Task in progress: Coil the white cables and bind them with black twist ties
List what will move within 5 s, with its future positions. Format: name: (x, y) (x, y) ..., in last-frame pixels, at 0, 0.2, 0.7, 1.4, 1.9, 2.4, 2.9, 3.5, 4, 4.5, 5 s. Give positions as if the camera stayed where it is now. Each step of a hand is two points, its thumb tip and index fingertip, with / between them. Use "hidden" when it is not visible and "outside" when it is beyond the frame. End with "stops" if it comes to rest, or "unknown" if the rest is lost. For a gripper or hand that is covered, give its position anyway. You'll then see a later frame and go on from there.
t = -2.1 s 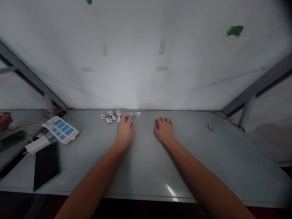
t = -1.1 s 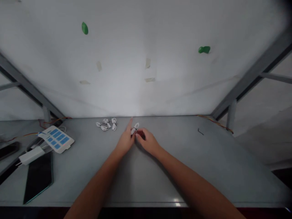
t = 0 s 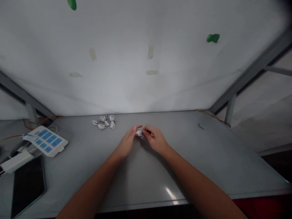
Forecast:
white cable: (140, 132) (143, 129) (141, 133) (140, 136) (120, 131) (131, 129) (140, 134) (170, 123) stops
white cable: (112, 122) (112, 122) (112, 122) (112, 122) (112, 122) (112, 122) (112, 122) (132, 125) (145, 130) (144, 130) (140, 137)
black twist tie: (147, 130) (144, 127) (148, 131) (146, 131) (147, 124) (176, 143) stops
left hand: (135, 127)/(142, 126) (138, 127)/(142, 125) (145, 135)/(145, 127) (149, 143)/(146, 128) (123, 121)/(122, 127) (138, 129)/(135, 128) (143, 139)/(137, 126) (131, 127)/(132, 126) (146, 138)/(145, 131) (134, 126)/(141, 125) (148, 140)/(146, 130)
right hand: (142, 131)/(144, 136) (146, 128)/(147, 133) (144, 132)/(143, 137) (141, 132)/(143, 137) (153, 126)/(152, 129) (175, 133)/(177, 133) (145, 128)/(143, 127) (149, 126)/(149, 130) (146, 127)/(148, 134) (146, 128)/(147, 135) (142, 133)/(144, 140)

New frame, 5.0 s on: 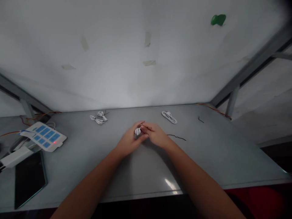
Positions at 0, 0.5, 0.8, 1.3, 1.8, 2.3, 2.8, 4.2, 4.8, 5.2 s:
white cable: (138, 131) (119, 124) (130, 120) (153, 118) (165, 115) stops
white cable: (102, 115) (102, 115) (102, 115) (102, 115) (130, 118) (145, 124) (143, 132) (144, 129) (142, 128) (135, 126)
black twist tie: (147, 127) (146, 125) (173, 142) stops
black twist tie: (106, 113) (106, 113) (106, 113) (119, 117) (132, 120) (136, 122) (142, 125) (150, 122) (147, 122) (138, 123)
left hand: (147, 134)/(144, 124) (123, 116)/(124, 122) (135, 122)/(135, 120) (121, 119)/(117, 113) (127, 122)/(130, 120) (144, 133)/(152, 129) (139, 126)/(143, 124) (149, 133)/(147, 121) (144, 130)/(145, 127) (136, 121)/(137, 124)
right hand: (140, 127)/(142, 134) (153, 127)/(156, 133) (168, 125)/(175, 130) (156, 120)/(152, 118) (152, 119)/(152, 119) (145, 119)/(148, 126) (143, 122)/(145, 129) (146, 118)/(146, 126) (144, 120)/(144, 128) (142, 125)/(142, 130)

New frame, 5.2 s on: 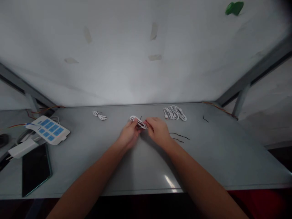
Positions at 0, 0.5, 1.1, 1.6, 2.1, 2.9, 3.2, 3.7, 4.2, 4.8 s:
white cable: (138, 122) (131, 117) (147, 119) (160, 113) (164, 114) stops
white cable: (99, 115) (99, 115) (99, 115) (107, 112) (140, 123) (141, 124) (142, 123) (143, 132) (142, 126) (127, 118)
black twist tie: (142, 119) (169, 130) (175, 130) stops
black twist tie: (99, 114) (99, 114) (99, 114) hidden hidden (142, 124) (146, 122) (145, 124) (145, 126) (151, 129)
left hand: (138, 117)/(140, 121) (138, 118)/(135, 119) (128, 121)/(127, 114) (109, 117)/(110, 113) (141, 125)/(145, 121) (141, 120)/(140, 116) (139, 121)/(137, 115) (146, 128)/(148, 120) (144, 120)/(145, 127) (128, 114)/(132, 115)
right hand: (145, 122)/(145, 127) (167, 124)/(169, 129) (149, 122)/(145, 116) (161, 118)/(159, 112) (143, 120)/(145, 119) (144, 125)/(145, 127) (147, 124)/(145, 126) (147, 128)/(146, 130) (147, 127)/(146, 131) (158, 129)/(156, 131)

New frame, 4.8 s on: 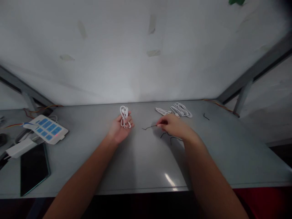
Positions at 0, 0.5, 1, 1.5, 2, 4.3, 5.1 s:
white cable: (125, 117) (123, 116) (134, 121) (142, 123) (141, 121) (128, 128) (134, 116)
black twist tie: (150, 127) (173, 133) (176, 129) stops
left hand: (127, 113)/(131, 114) (122, 111)/(129, 112) (134, 116)/(138, 117) (144, 123)/(144, 118) (137, 122)/(133, 118) (83, 103)/(86, 103) (138, 126)/(139, 125)
right hand: (158, 128)/(156, 129) (183, 133)/(180, 133) (139, 122)/(139, 124) (142, 120)/(143, 118) (146, 117)/(145, 115) (217, 102)/(211, 101) (142, 126)/(142, 126)

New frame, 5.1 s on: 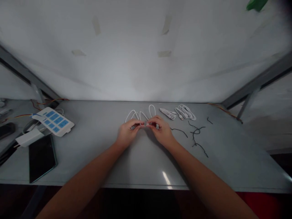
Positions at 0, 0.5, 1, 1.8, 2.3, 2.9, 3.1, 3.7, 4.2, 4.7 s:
white cable: (141, 114) (140, 114) (138, 119) (145, 126) (142, 123) (142, 119) (141, 118) (140, 118) (136, 116) (138, 115)
right hand: (147, 125)/(147, 125) (148, 124)/(147, 124) (165, 111)/(168, 113) (146, 128)/(147, 119) (145, 118)/(144, 116) (148, 116)/(146, 114) (147, 119)/(146, 113) (142, 116)/(142, 112) (145, 111)/(144, 115) (143, 113)/(143, 113)

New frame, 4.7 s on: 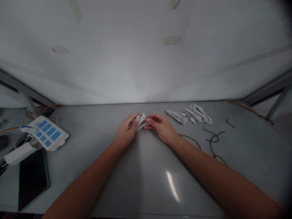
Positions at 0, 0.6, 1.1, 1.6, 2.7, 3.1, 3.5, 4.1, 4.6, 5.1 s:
white cable: (141, 122) (145, 124) (146, 127) (148, 132) (145, 126) (143, 130) (142, 133) (148, 132) (146, 133) (147, 138)
black twist tie: (191, 138) (191, 138) (191, 138) (170, 131) (138, 127) (141, 128) (146, 135) (151, 135) (151, 134) (148, 139)
right hand: (146, 119)/(146, 119) (149, 117)/(144, 118) (181, 130)/(177, 127) (177, 135)/(176, 138) (147, 134)/(145, 136) (148, 137)/(143, 137) (152, 132)/(147, 136) (151, 131)/(151, 132) (152, 131)/(151, 130) (153, 134)/(149, 135)

